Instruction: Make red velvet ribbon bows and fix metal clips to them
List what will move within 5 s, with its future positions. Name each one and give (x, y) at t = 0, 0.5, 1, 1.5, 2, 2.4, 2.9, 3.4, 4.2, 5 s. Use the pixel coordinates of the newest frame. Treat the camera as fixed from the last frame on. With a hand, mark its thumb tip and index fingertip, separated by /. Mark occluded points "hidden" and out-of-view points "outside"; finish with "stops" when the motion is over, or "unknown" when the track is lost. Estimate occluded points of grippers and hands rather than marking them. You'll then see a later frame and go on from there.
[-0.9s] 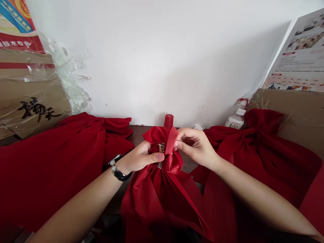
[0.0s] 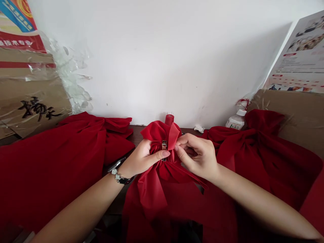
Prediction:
red velvet bow with metal clip: (163, 159) (164, 159) (165, 161) (166, 160) (166, 158) (163, 154) (162, 156) (161, 157) (159, 161) (159, 150)
left hand: (170, 151)/(171, 143) (171, 155)/(172, 141) (172, 157)/(173, 150) (172, 156)/(171, 145) (172, 153)/(172, 144) (170, 147)/(169, 147) (171, 149)/(165, 155) (169, 145)/(161, 150) (170, 147)/(166, 151) (168, 142)/(164, 146)
right hand: (176, 147)/(176, 151) (180, 149)/(181, 155) (177, 151)/(183, 154) (177, 148)/(178, 149) (176, 144)/(178, 148) (171, 142)/(175, 144) (172, 143)/(174, 145) (167, 144)/(165, 143) (169, 143)/(168, 148) (254, 94)/(255, 95)

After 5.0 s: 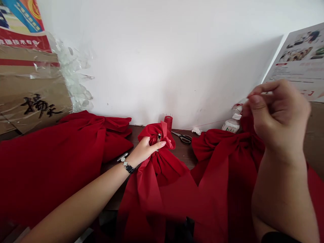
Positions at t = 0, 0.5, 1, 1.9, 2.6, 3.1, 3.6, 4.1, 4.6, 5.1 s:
red velvet bow with metal clip: (157, 150) (156, 149) (156, 147) (160, 151) (161, 153) (160, 152) (160, 159) stops
sewing needle with red thread: (244, 101) (271, 95) hidden hidden (170, 142) (172, 141) (165, 160) (165, 161) (164, 160) (164, 158)
left hand: (166, 142)/(162, 146) (163, 138)/(159, 144) (161, 138)/(160, 139) (166, 143)/(164, 142) (162, 143)/(164, 144) (162, 143)/(164, 142) (163, 149)/(161, 140) (162, 150)/(160, 139) (162, 150)/(161, 139) (163, 147)/(162, 139)
right hand: (244, 100)/(245, 101) (304, 81)/(289, 89) unknown

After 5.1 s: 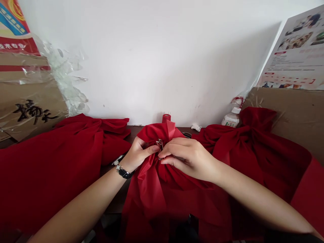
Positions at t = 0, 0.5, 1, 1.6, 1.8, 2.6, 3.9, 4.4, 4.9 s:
red velvet bow with metal clip: (159, 159) (159, 159) (159, 159) (157, 152) (159, 155) (162, 157) (163, 156) (162, 157) (160, 154)
sewing needle with red thread: (161, 158) (161, 156) (161, 154) (171, 139) hidden hidden hidden hidden hidden
left hand: (160, 146)/(160, 139) (161, 146)/(160, 141) (161, 146)/(162, 138) (157, 142)/(160, 132) (158, 145)/(163, 135) (163, 147)/(167, 145) (165, 146)/(162, 150) (165, 147)/(164, 143) (163, 144)/(159, 146)
right hand: (163, 163)/(162, 162) (163, 160)/(161, 161) (162, 158)/(161, 154) (172, 141)/(172, 145) (170, 139)/(171, 147) (170, 141)/(168, 139) (323, 70)/outside (298, 75)/(303, 77) (256, 83)/(251, 80)

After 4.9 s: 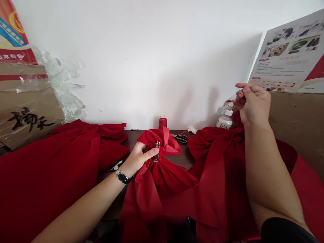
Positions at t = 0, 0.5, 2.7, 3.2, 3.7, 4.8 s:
red velvet bow with metal clip: (156, 157) (155, 160) (155, 161) (153, 159) (153, 165) (180, 167)
right hand: (243, 88)/(238, 86) (230, 95)/(226, 89) (169, 154)/(159, 151) (167, 146)/(162, 145) (164, 146)/(169, 149) (205, 127)/(202, 135)

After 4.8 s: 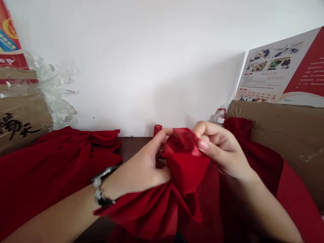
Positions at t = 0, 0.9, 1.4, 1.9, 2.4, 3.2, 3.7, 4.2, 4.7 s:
red velvet bow with metal clip: (175, 179) (153, 170) (155, 171) (155, 172) (150, 177) (153, 180) stops
sewing needle with red thread: hidden hidden hidden (166, 157) (166, 138) (162, 138) (165, 138) hidden hidden
left hand: (182, 168)/(184, 136) (153, 162)/(153, 158) (159, 157)/(154, 164) (157, 162)/(159, 153) (156, 157)/(157, 155) (157, 162)/(159, 159) (161, 162)/(163, 163) (159, 160)/(160, 166) (159, 160)/(160, 166)
right hand: (198, 138)/(196, 145) (161, 154)/(163, 155) (166, 160)/(168, 161) (166, 158)/(171, 159) (167, 134)/(171, 138) (162, 136)/(167, 141) (165, 132)/(170, 138) (168, 139)/(168, 140) (167, 132)/(165, 133)

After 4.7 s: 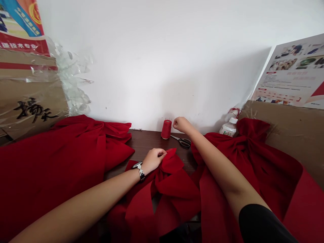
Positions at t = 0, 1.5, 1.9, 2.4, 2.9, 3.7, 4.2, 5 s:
left hand: (168, 153)/(169, 159) (168, 148)/(168, 152) (166, 146)/(165, 149) (169, 149)/(169, 153) (169, 153)/(167, 151) (172, 156)/(172, 155) (171, 157)/(169, 148) (173, 152)/(172, 155)
right hand: (176, 127)/(174, 128) (171, 165)/(167, 164) (171, 161)/(163, 150) (174, 151)/(167, 148) (169, 152)/(166, 152) (168, 154)/(162, 147) (170, 146)/(171, 148) (171, 140)/(174, 143)

